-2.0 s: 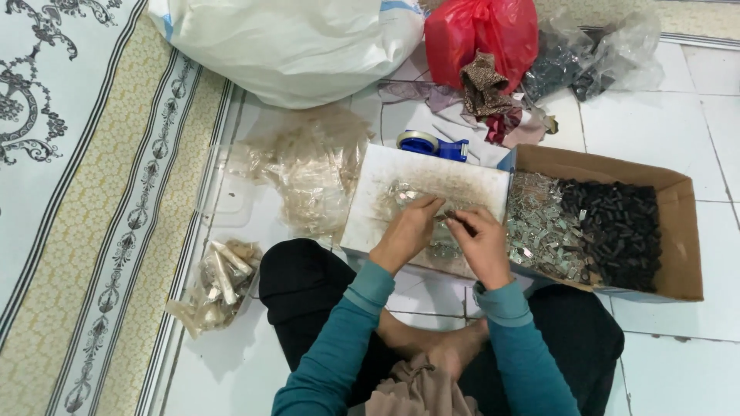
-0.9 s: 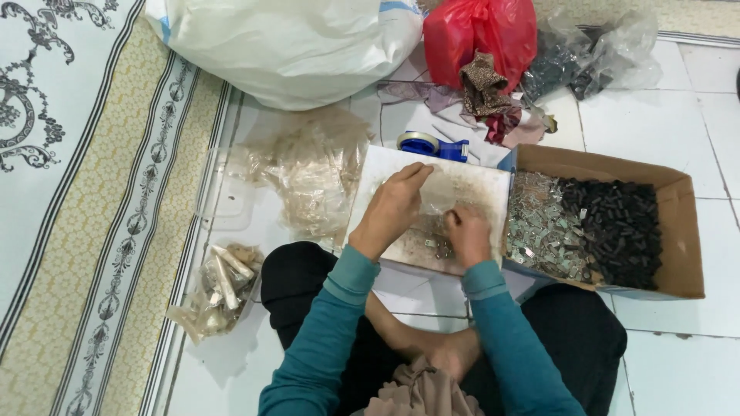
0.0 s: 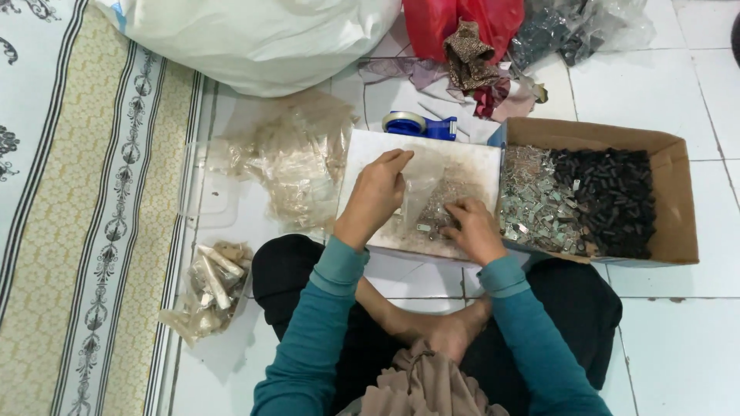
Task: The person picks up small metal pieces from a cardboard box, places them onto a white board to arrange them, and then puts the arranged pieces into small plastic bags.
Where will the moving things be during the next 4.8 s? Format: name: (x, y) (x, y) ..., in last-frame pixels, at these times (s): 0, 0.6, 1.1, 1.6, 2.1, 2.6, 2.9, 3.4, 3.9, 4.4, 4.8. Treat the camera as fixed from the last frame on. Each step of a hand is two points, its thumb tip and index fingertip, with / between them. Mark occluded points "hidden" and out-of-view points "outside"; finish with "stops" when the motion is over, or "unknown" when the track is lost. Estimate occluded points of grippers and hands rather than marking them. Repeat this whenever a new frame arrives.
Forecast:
small clear plastic bag: (421, 185) (423, 171) (435, 164) (431, 179) (429, 180) (442, 166) (426, 168) (433, 166) (443, 176) (411, 152) (434, 183)
small flat metal piece: (423, 228) (423, 228) (423, 228) (423, 228) (423, 228) (423, 228) (427, 225) (445, 236) (466, 220) hidden hidden
left hand: (396, 175)/(415, 152) (399, 166)/(413, 139) (405, 163)/(422, 130) (406, 180)/(423, 152) (405, 180)/(419, 148) (411, 170)/(422, 135) (401, 169)/(416, 136) (407, 169)/(423, 135) (418, 177)/(432, 145) (382, 157)/(395, 119) (407, 184)/(425, 154)
right hand: (443, 231)/(446, 210) (467, 215)/(473, 207) (477, 167)/(480, 154) (446, 243)/(452, 232) (465, 224)/(464, 218) (487, 163)/(484, 148) (430, 229)/(432, 220) (445, 237)/(446, 223) (459, 228)/(469, 218) (460, 197)/(455, 190) (444, 245)/(447, 238)

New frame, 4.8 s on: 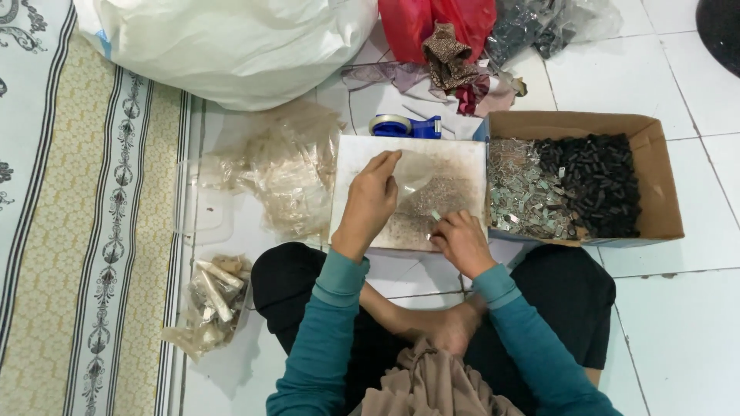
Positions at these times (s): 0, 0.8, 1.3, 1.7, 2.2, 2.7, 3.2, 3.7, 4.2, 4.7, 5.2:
small clear plastic bag: (414, 177) (415, 182) (412, 182) (409, 179) (411, 179) (385, 199) (374, 207) (383, 161) (400, 202) stops
small flat metal piece: (435, 215) (435, 213) (419, 169) hidden hidden hidden hidden hidden hidden hidden hidden
left hand: (389, 179)/(403, 149) (388, 183)/(401, 153) (391, 183)/(403, 151) (383, 179)/(395, 148) (384, 180)/(399, 150) (370, 177)/(395, 148) (367, 170)/(376, 137) (337, 172)/(334, 151) (387, 230)/(387, 185) (403, 238)/(400, 220) (385, 216)/(377, 202)
right hand: (433, 240)/(435, 233) (433, 219)/(444, 213) (421, 173)/(428, 167) (458, 219)/(463, 209) (462, 190)/(462, 189) (401, 194)/(401, 160) (388, 201)/(389, 191) (401, 137)/(405, 134) (428, 236)/(420, 226) (421, 232)/(414, 223) (413, 211)/(422, 199)

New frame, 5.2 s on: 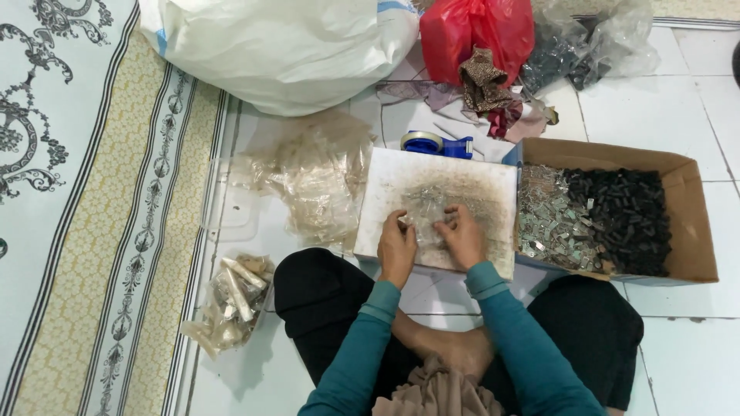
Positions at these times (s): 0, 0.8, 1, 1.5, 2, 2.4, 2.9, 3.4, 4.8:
left hand: (411, 228)/(404, 213) (425, 241)/(428, 231) (423, 234)/(424, 229) (418, 229)/(426, 225) (417, 224)/(413, 229) (413, 228)/(419, 226) (419, 224)/(410, 227) (417, 218)/(403, 222) (423, 231)/(429, 202)
right hand: (438, 225)/(447, 214) (437, 236)/(436, 234) (441, 229)/(440, 231) (435, 229)/(436, 222) (440, 221)/(441, 222) (439, 224)/(438, 220) (438, 219)/(442, 221) (437, 214)/(443, 217) (461, 147)/(463, 147)

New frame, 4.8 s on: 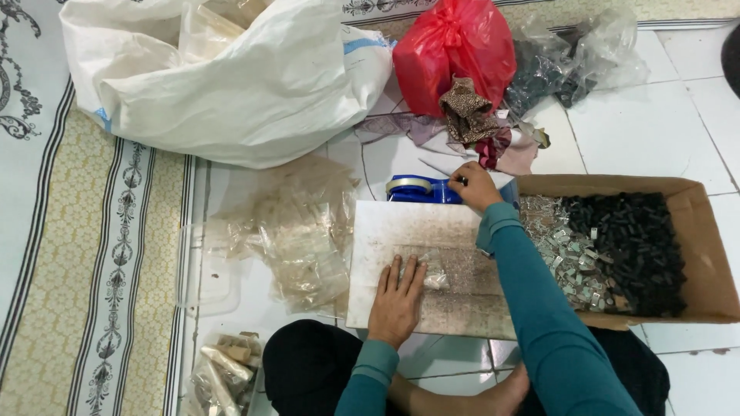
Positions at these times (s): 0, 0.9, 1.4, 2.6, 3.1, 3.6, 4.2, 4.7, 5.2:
small clear plastic bag: (428, 274) (429, 275) (435, 270) (431, 266) (301, 338) (206, 400) (219, 375) (217, 389) hidden
left hand: (420, 292)/(423, 261) (421, 290)/(423, 261) (420, 284)/(425, 258) (418, 281)/(415, 260) (309, 364)/(276, 342) outside outside (307, 371)/(281, 352) outside/(427, 394)
right hand: (451, 184)/(453, 183) (474, 180)/(474, 185) (454, 262)/(454, 253) (435, 273)/(447, 260) (308, 344)/(304, 313) (202, 399)/(189, 387) (219, 384)/(196, 376) (331, 390)/(320, 359) outside

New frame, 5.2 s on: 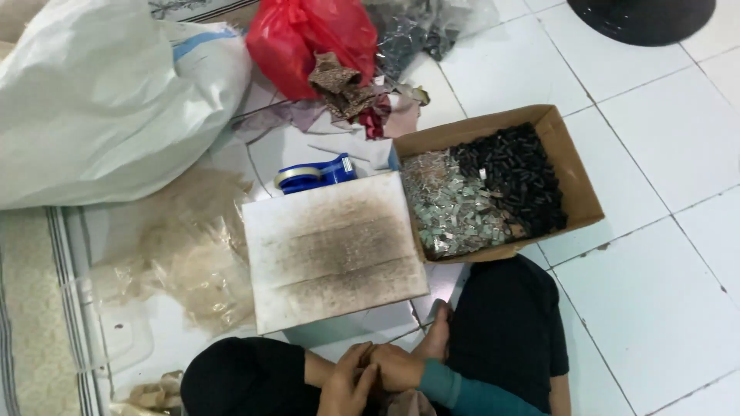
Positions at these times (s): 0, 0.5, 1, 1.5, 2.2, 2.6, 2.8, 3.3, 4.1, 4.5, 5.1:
brown patterned cloth: (340, 86) (340, 86) (342, 81) (451, 103) (452, 147) (427, 132) (382, 51) (360, 90) stops
left hand: (373, 369)/(368, 347) (447, 236)/(453, 217) (346, 106)/(337, 67) (481, 169)/(484, 147) (470, 164)/(445, 134) (416, 120)/(415, 116) (375, 40)/(362, 23) (417, 221)/(413, 212) (424, 241)/(423, 232) (430, 219)/(438, 206) (429, 229)/(430, 206)
right hand: (373, 379)/(366, 374) (473, 225)/(466, 218) (465, 198)/(459, 190) (465, 167)/(458, 157) (455, 208)/(444, 199) (455, 154)/(415, 149) (485, 148)/(458, 148) (438, 207)/(434, 189) (447, 242)/(436, 228) (445, 227)/(442, 219) (449, 223)/(444, 219)

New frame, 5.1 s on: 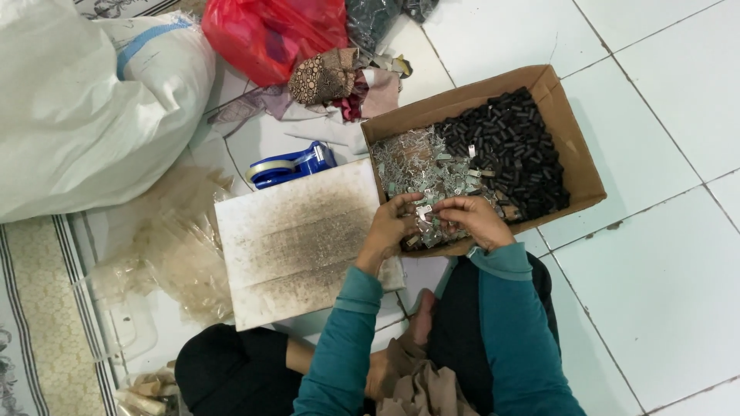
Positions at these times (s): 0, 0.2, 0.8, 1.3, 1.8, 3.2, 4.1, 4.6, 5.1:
bunch of small metal pieces: (422, 210) (419, 207) (422, 204) (420, 197) (424, 200) (422, 189) (303, 198) (300, 208) (300, 208)
left hand: (418, 222)/(420, 195) (418, 223)/(418, 194) (426, 209)/(419, 188) (426, 201)/(417, 181) (423, 197)/(417, 179) (426, 197)/(416, 173) (302, 208)/(296, 190) (426, 203)/(431, 183) (430, 205)/(429, 196)
right hand: (440, 214)/(436, 209) (444, 214)/(438, 196) (431, 218)/(431, 199) (432, 209)/(434, 199) (437, 206)/(435, 208) (431, 199)/(435, 196) (433, 187)/(437, 188) (453, 189)/(455, 178) (449, 195)/(445, 190)

